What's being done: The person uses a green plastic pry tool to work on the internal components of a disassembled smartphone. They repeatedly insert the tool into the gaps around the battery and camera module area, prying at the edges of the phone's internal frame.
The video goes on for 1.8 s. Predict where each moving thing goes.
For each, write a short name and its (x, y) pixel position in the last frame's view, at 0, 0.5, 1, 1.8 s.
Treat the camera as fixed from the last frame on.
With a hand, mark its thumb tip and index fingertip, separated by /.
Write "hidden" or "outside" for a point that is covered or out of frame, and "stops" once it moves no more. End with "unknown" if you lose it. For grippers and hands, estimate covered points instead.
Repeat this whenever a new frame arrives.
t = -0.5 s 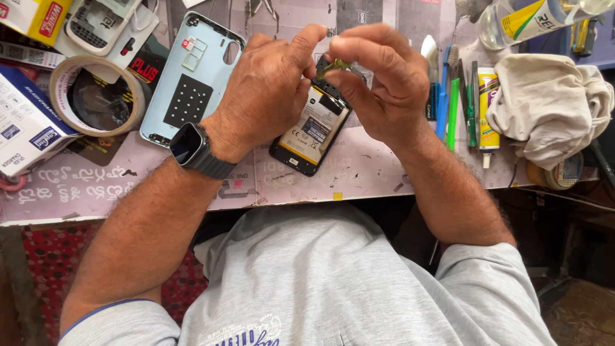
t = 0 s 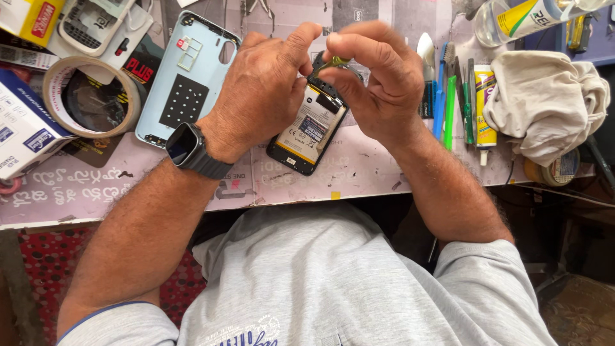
green plastic pry tool: (336, 62) (334, 54) (337, 53) (382, 131)
left hand: (300, 74)/(319, 29) (297, 74)/(315, 29) (302, 69)/(313, 30) (78, 214)/(58, 212)
right hand: (321, 75)/(332, 42) (335, 58)/(336, 31) (349, 51)/(357, 24) (382, 126)/(402, 99)

